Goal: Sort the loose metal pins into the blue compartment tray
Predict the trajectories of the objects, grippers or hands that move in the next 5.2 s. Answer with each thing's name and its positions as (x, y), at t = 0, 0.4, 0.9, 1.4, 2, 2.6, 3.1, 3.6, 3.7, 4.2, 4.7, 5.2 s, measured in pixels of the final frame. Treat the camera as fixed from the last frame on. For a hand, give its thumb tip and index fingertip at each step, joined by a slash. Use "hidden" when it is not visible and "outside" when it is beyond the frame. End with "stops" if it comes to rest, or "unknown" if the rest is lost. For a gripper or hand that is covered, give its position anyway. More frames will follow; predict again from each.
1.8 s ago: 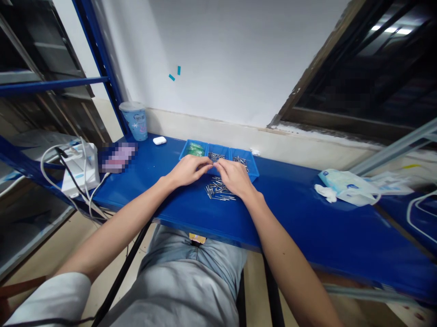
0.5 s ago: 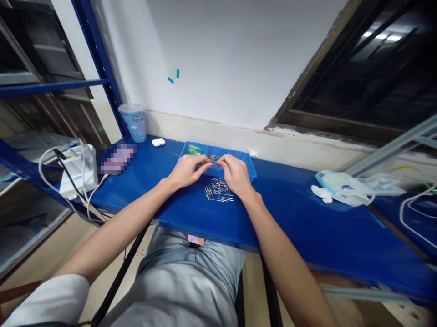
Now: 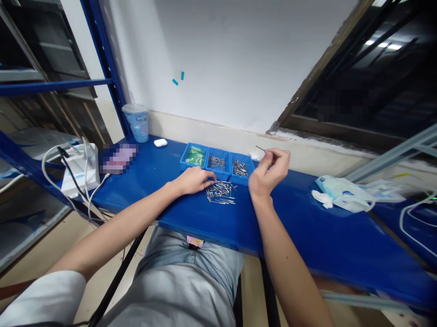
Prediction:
left hand: (213, 182)/(214, 180) (212, 183)/(212, 183) (213, 174)/(211, 175) (210, 165)/(210, 166) (212, 172)/(212, 172) (211, 174)/(210, 175) stops
right hand: (270, 152)/(262, 153) (239, 155)/(235, 155) (216, 167)/(213, 171) (217, 167)/(214, 169) (216, 170)/(212, 167) (213, 171)/(210, 167) (213, 171)/(211, 168) stops

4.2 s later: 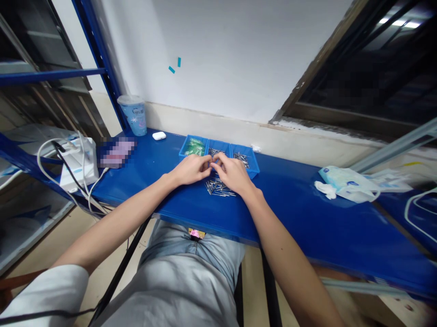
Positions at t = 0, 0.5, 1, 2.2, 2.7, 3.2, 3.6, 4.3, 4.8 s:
left hand: (210, 169)/(210, 170) (210, 169)/(210, 170) (211, 169)/(210, 170) (211, 160)/(211, 160) (212, 161)/(211, 162) (212, 160)/(210, 165) (213, 159)/(211, 164) (213, 164)/(212, 168) (211, 157)/(210, 162)
right hand: (213, 164)/(211, 163) (213, 164)/(211, 163) (213, 165)/(211, 164) (213, 163)/(210, 164) (214, 163)/(212, 165) (214, 161)/(212, 164) (217, 159)/(214, 162) (216, 158)/(217, 167) (221, 156)/(217, 161)

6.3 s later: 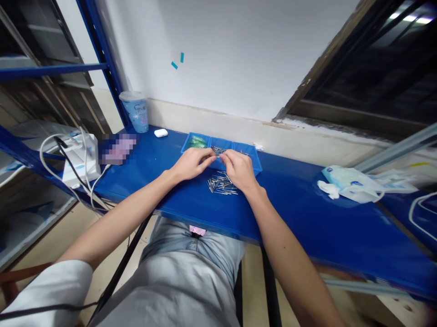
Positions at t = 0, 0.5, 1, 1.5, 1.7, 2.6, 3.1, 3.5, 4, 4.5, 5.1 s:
thin metal pin: (218, 156) (220, 152) (258, 136) hidden hidden hidden hidden hidden hidden hidden hidden
left hand: (215, 158)/(214, 162) (215, 155)/(213, 160) (213, 166)/(213, 169) (212, 179)/(212, 179) (211, 179)/(212, 179) (214, 164)/(215, 165) (213, 156)/(215, 154) (214, 160)/(214, 161) (213, 160)/(215, 160) (214, 159)/(212, 164) (215, 157)/(210, 164)
right hand: (221, 155)/(221, 164) (226, 151)/(224, 156) (264, 142)/(261, 143) (260, 141)/(261, 137) (248, 143)/(245, 143) (227, 153)/(224, 157) (219, 159)/(216, 162) (217, 159)/(217, 163) (218, 161)/(214, 162) (217, 161)/(214, 164) (223, 157)/(223, 162)

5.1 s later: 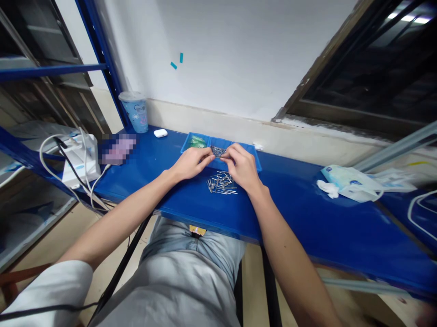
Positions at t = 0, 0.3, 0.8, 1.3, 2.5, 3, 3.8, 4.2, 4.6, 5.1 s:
thin metal pin: (218, 157) (217, 159) (218, 156) (237, 150) hidden hidden hidden hidden hidden hidden
thin metal pin: hidden hidden hidden hidden hidden (216, 158) (217, 157) (218, 157) (228, 149) hidden
left hand: (215, 156)/(210, 164) (214, 159)/(212, 164) (216, 160)/(216, 162) (212, 153)/(211, 157) (210, 172)/(209, 173) (214, 162)/(213, 161) (216, 159)/(216, 162) (216, 159)/(217, 162) (213, 153)/(212, 159) (215, 188)/(215, 183)
right hand: (223, 157)/(223, 161) (221, 159)/(221, 163) (218, 154)/(223, 167) (238, 148)/(235, 153) (221, 160)/(215, 160) (219, 159)/(217, 160) (219, 157)/(215, 156) (220, 156)/(218, 161) (234, 148)/(231, 152) (257, 143)/(259, 137)

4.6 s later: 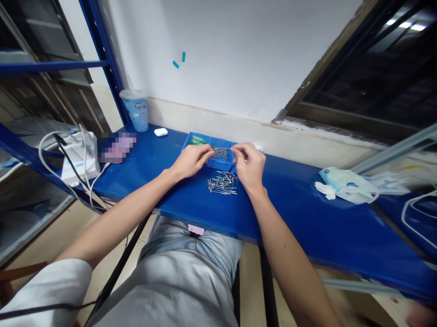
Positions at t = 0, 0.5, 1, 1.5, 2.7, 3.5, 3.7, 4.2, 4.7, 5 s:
left hand: (213, 153)/(212, 159) (214, 188)/(214, 183) (213, 182)/(216, 181) (213, 180)/(212, 178) (217, 162)/(214, 163) stops
right hand: (235, 148)/(231, 152) (257, 144)/(259, 138) (242, 151)/(241, 140) (233, 152)/(226, 152) (220, 158)/(219, 163) (222, 155)/(222, 155) (218, 160)/(215, 159) (219, 158)/(220, 166) (220, 158)/(218, 162) (224, 154)/(223, 160)

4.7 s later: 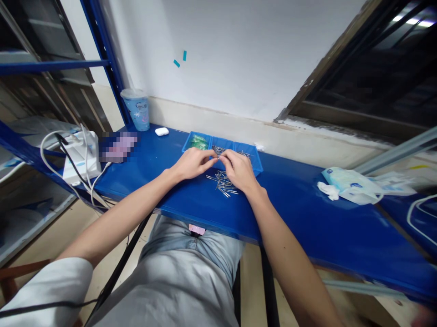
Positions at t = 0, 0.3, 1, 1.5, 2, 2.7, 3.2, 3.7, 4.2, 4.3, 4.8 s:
thin metal pin: (219, 158) (221, 155) (218, 158) (261, 136) hidden hidden hidden hidden hidden hidden hidden
thin metal pin: hidden hidden hidden hidden hidden hidden (223, 183) (220, 159) stops
left hand: (217, 161)/(216, 163) (217, 159)/(216, 161) (217, 161)/(217, 164) (217, 173)/(216, 174) (224, 194)/(227, 194) (220, 187)/(222, 188) (220, 186)/(221, 188) (218, 166)/(218, 163) (218, 158)/(216, 158) (219, 158)/(218, 158) (218, 158)/(218, 161)
right hand: (221, 157)/(219, 162) (225, 153)/(224, 160) (220, 157)/(219, 163) (268, 140)/(263, 142) (248, 149)/(242, 147) (240, 152)/(236, 152) (238, 152)/(234, 152) (217, 160)/(217, 163) (222, 157)/(221, 160) (222, 157)/(221, 158) (221, 157)/(219, 161)

